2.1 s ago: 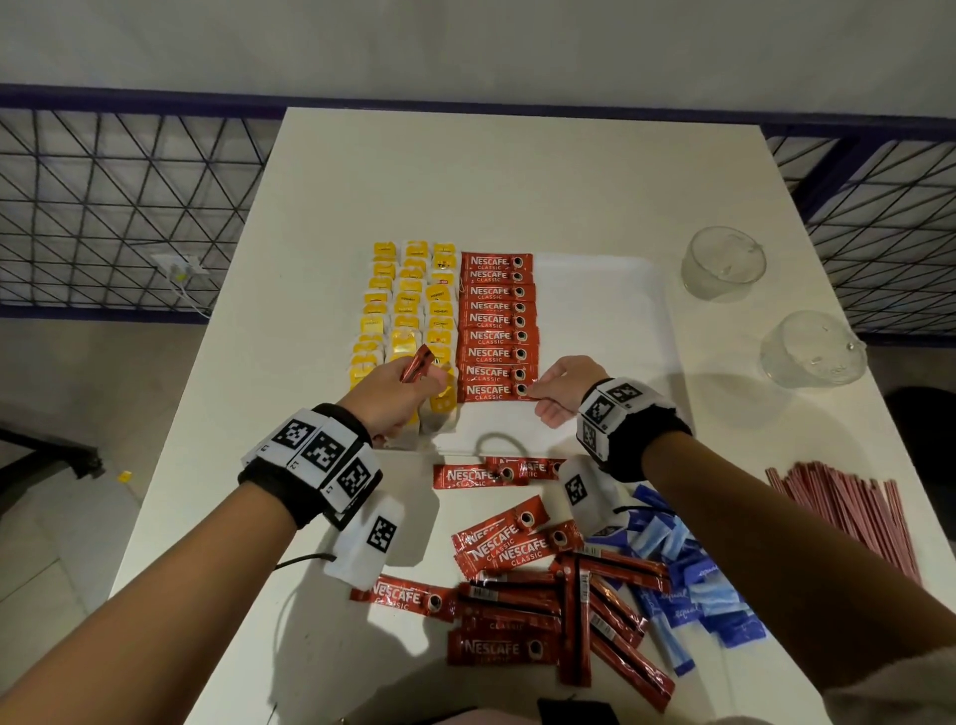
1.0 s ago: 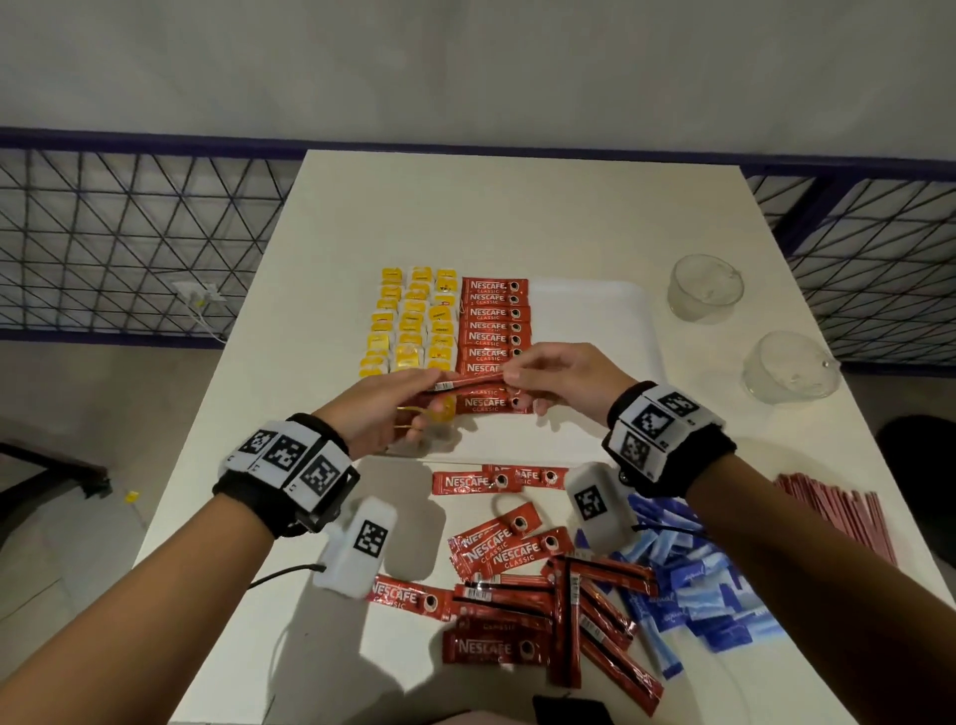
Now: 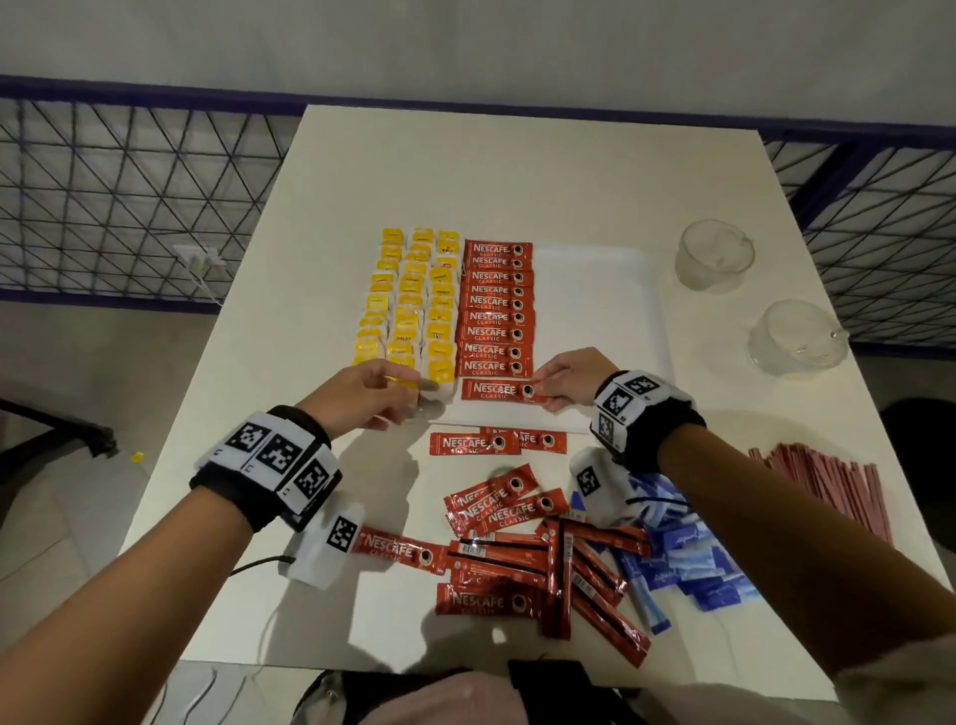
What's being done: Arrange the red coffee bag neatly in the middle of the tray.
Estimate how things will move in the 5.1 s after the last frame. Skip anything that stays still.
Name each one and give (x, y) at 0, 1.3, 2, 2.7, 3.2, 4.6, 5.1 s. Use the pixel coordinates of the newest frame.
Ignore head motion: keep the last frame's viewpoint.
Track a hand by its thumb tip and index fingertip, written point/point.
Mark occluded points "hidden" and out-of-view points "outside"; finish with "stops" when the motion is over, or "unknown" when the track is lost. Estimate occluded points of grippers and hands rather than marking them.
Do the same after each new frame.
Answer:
red Nescafe sachet: (527, 439) (527, 439) (504, 464) (510, 457) (519, 459) (476, 371) (488, 400)
red Nescafe sachet: (521, 510) (521, 510) (521, 510) (521, 510) (511, 479) (435, 406) (429, 434)
red Nescafe sachet: (496, 501) (496, 501) (496, 501) (476, 493) (441, 451) (436, 344) (451, 373)
red Nescafe sachet: (487, 489) (487, 489) (487, 489) (473, 485) (438, 444) (422, 330) (443, 361)
red Nescafe sachet: (474, 444) (474, 443) (462, 476) (469, 469) (433, 433) (414, 333) (437, 362)
left hand: (419, 388)/(422, 380) (471, 464)/(476, 428) (439, 478)/(431, 466) (472, 508)/(458, 463) (439, 455)/(426, 446) (458, 364)/(444, 388) (465, 393)/(453, 399)
right hand: (533, 391)/(531, 387) (526, 404)/(525, 398) (509, 477)/(501, 446) (507, 459)/(515, 449) (515, 486)/(519, 468) (502, 385)/(498, 379) (513, 405)/(525, 394)

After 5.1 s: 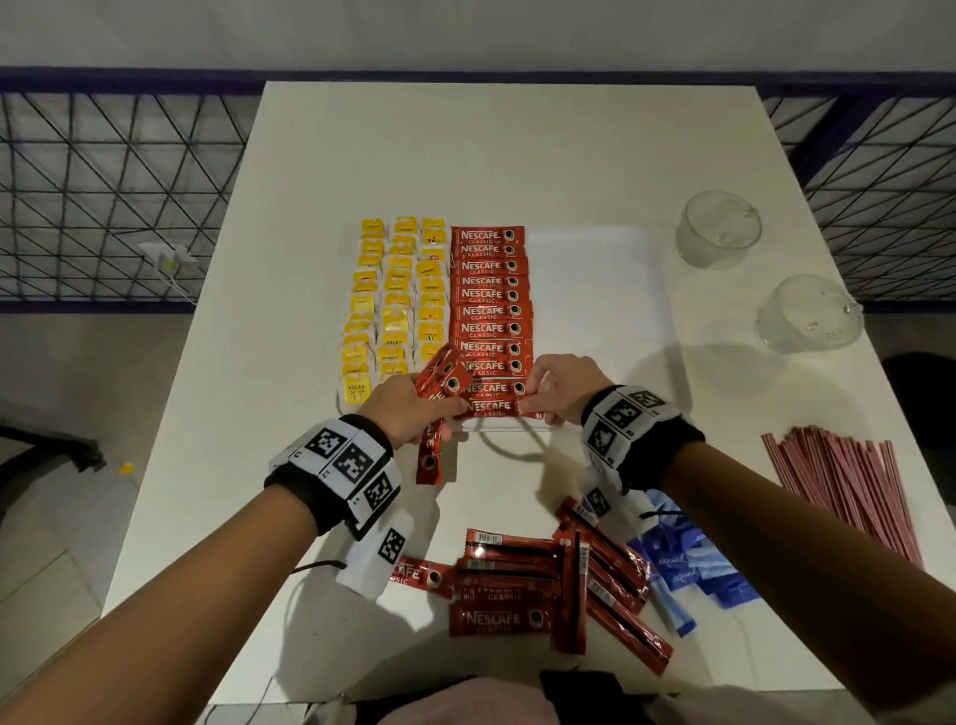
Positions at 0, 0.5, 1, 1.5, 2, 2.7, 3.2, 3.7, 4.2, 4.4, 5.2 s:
red Nescafe sachet: (430, 448) (436, 452) (476, 413) (483, 394) (493, 418) stops
red Nescafe sachet: (450, 384) (457, 385) (447, 357) (431, 366) (443, 388) (470, 387) (485, 354) (478, 339) (507, 232) (496, 232) (487, 235)
red Nescafe sachet: (439, 371) (447, 374) (438, 340) (417, 351) (437, 379) (463, 380) (473, 346) (427, 324) (383, 262) (379, 253) (388, 261)
red Nescafe sachet: (432, 368) (441, 369) (428, 335) (402, 343) hidden hidden (461, 349) (411, 310) (369, 265) (366, 260) (378, 262)
left hand: (465, 399)/(453, 407) (469, 404)/(453, 419) (474, 347)/(468, 385) (455, 378)/(432, 402) (465, 396)/(451, 402) (469, 402)/(458, 383) (513, 391)/(488, 414) (459, 344)/(447, 358) (402, 275)/(411, 291) (396, 268)/(406, 284) (398, 267)/(418, 281)
right hand: (516, 406)/(529, 395) (513, 404)/(529, 392) (466, 399)/(491, 394) (506, 398)/(502, 385) (519, 415)/(515, 407) (520, 414)/(528, 403) (482, 369)/(482, 350) (512, 338)/(504, 321) (541, 237)/(540, 229) (522, 231)/(524, 223) (504, 225)/(521, 224)

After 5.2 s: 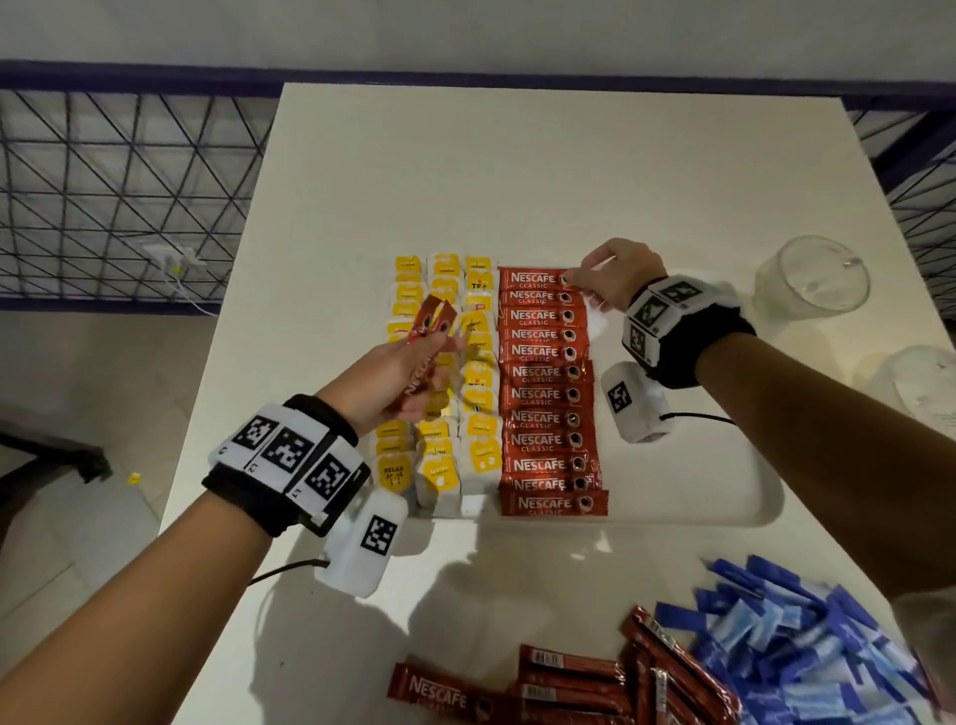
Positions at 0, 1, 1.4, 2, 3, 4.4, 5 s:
red Nescafe sachet: (435, 329) (563, 344) (556, 292) (539, 285) (542, 299) stops
red Nescafe sachet: (421, 326) (454, 382) (429, 357) (420, 347) (430, 352) (562, 326) (541, 318)
left hand: (445, 332)/(467, 348) (488, 386)/(485, 402) (452, 364)/(469, 379) (441, 358)/(457, 370) (449, 364)/(465, 376) (459, 415)/(474, 412) (453, 403)/(471, 406)
right hand: (561, 270)/(583, 271) (607, 357)/(602, 351) (591, 296)/(599, 283) (578, 293)/(580, 283) (583, 274)/(596, 277) (594, 329)/(595, 328) (565, 315)/(577, 311)

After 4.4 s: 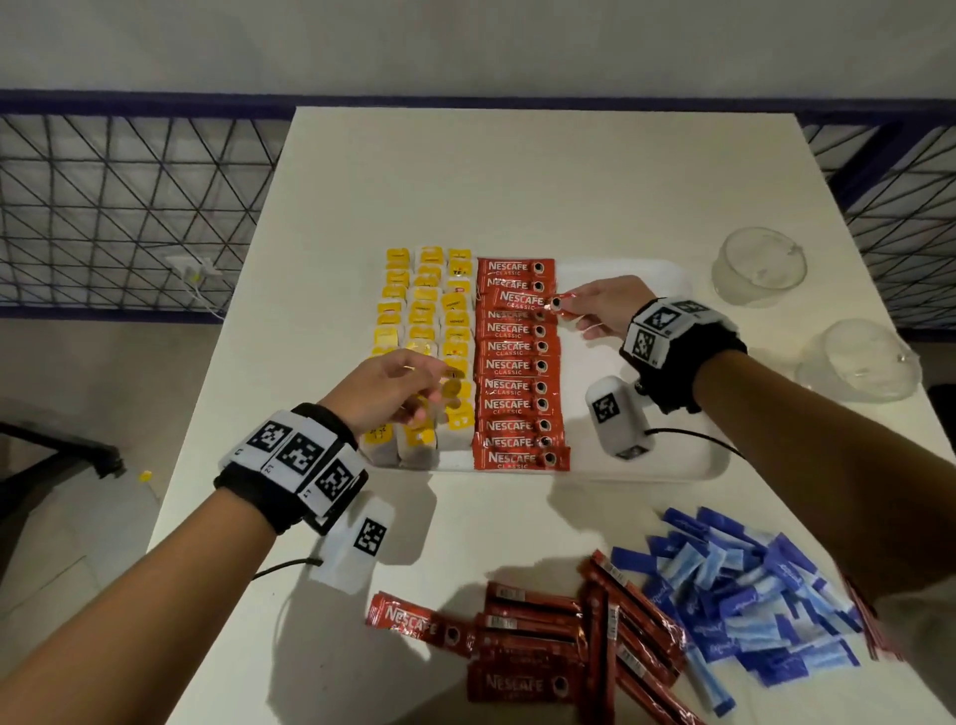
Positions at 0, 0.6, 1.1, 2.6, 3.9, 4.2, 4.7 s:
red Nescafe sachet: (524, 685) (524, 685) (524, 685) (485, 535) (513, 381) (508, 382) (473, 336)
red Nescafe sachet: (529, 655) (529, 655) (529, 655) (506, 540) (395, 316) (414, 291) (391, 295)
red Nescafe sachet: (530, 628) (530, 628) (530, 628) hidden (416, 360) (432, 325) (411, 320)
red Nescafe sachet: (533, 601) (533, 601) (533, 601) (486, 513) (434, 344) (447, 318) hidden
red Nescafe sachet: (421, 623) (421, 623) (421, 623) (400, 520) hidden hidden hidden
left hand: (435, 374)/(448, 371) (431, 367)/(446, 368) (438, 379)/(446, 386) (434, 517)/(432, 528) (470, 354)/(443, 383) (464, 341)/(446, 369) (441, 325)/(434, 345)
right hand: (557, 305)/(559, 305) (537, 298)/(547, 294) (545, 294)/(563, 293) (479, 559)/(489, 538) (478, 339)/(479, 351) (463, 355)/(461, 377) (501, 335)/(504, 343)

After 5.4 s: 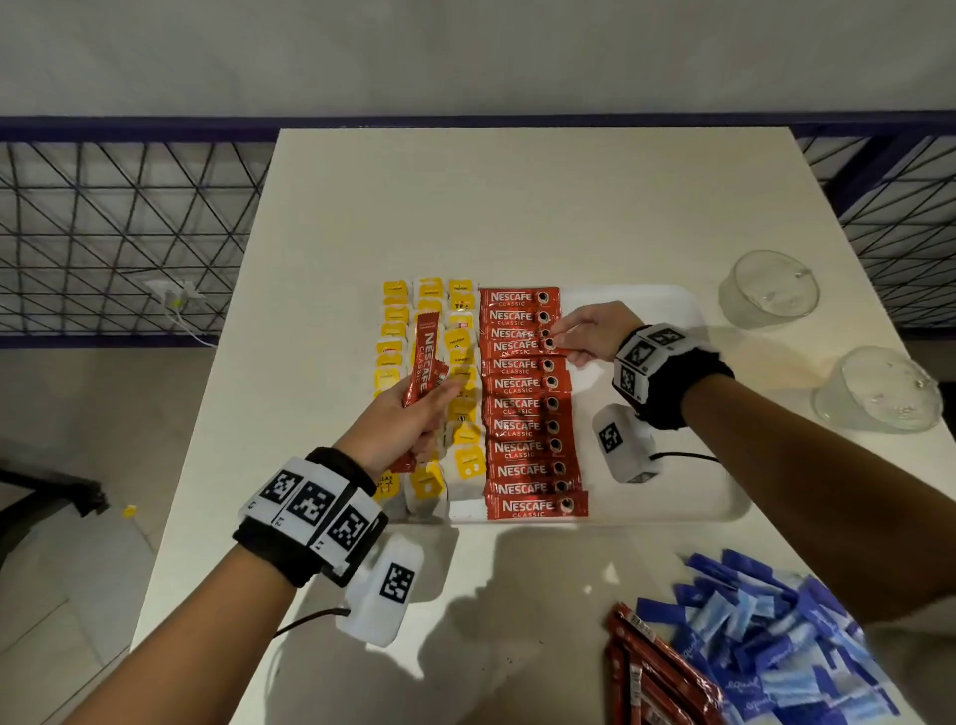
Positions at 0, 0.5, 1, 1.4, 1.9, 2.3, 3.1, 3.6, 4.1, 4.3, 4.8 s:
red Nescafe sachet: (426, 356) (423, 362) (495, 419) (548, 444) (550, 461) (509, 398) (525, 362) stops
red Nescafe sachet: (427, 384) (425, 392) (454, 425) (483, 457) (503, 448) (448, 409) (411, 422) (411, 423) (479, 456) (493, 478) (487, 471)
left hand: (458, 380)/(442, 397) (455, 392)/(440, 405) (511, 468)/(490, 475) (535, 472)/(522, 483) (550, 460)/(514, 492) (505, 407)/(490, 410) (447, 421)/(449, 418) (445, 424)/(447, 421) (498, 466)/(513, 465) (523, 486)/(532, 485) (523, 458)/(527, 444)
right hand: (553, 340)/(551, 334) (550, 329)/(564, 330) (503, 409)/(486, 360) (560, 412)/(559, 407) (553, 431)/(540, 414) (544, 431)/(540, 436) (566, 361)/(564, 365) (564, 350)/(571, 365) (507, 417)/(506, 399) (504, 454)/(507, 429) (498, 511)/(510, 471)

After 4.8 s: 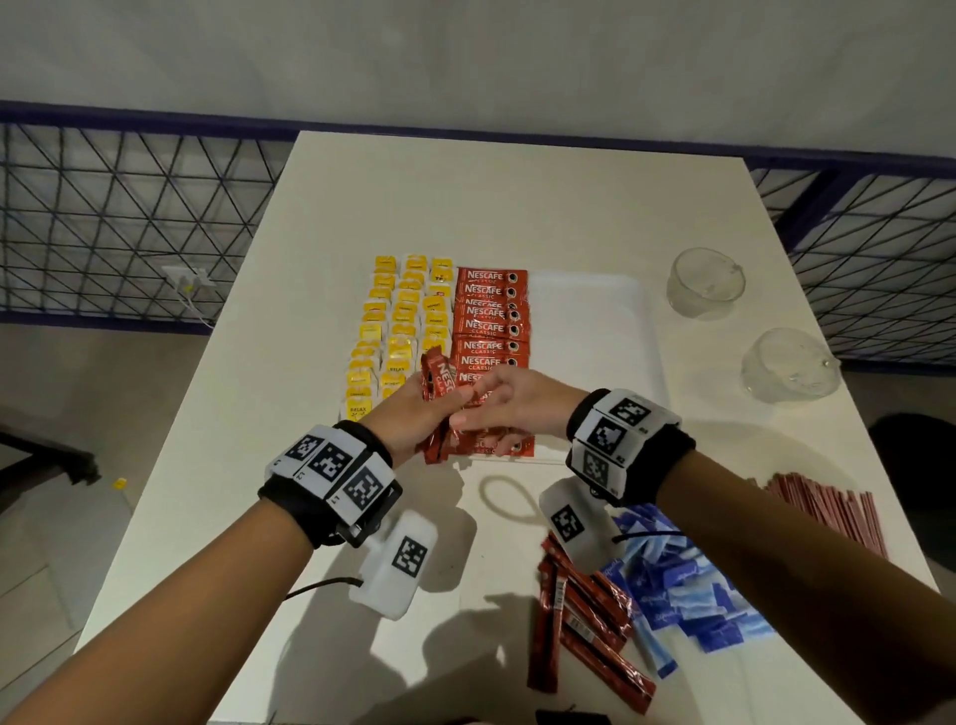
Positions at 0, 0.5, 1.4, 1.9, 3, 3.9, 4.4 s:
red Nescafe sachet: (444, 393) (458, 381) (494, 342) stops
red Nescafe sachet: (430, 392) (408, 363) (379, 374) (370, 375) (457, 379) (481, 373) (487, 383)
red Nescafe sachet: hidden hidden hidden hidden (418, 368) (454, 352) (436, 369)
left hand: (475, 385)/(482, 380) (459, 350)/(436, 371) (420, 363)/(429, 376) (413, 366)/(414, 379) (448, 365)/(443, 397) (494, 365)/(483, 372) (475, 380)/(468, 375)
right hand: (448, 419)/(464, 397) (484, 414)/(488, 399) (524, 346)/(526, 344) (516, 344)/(531, 339) (486, 374)/(487, 361) (478, 406)/(490, 396) (511, 375)/(519, 371)

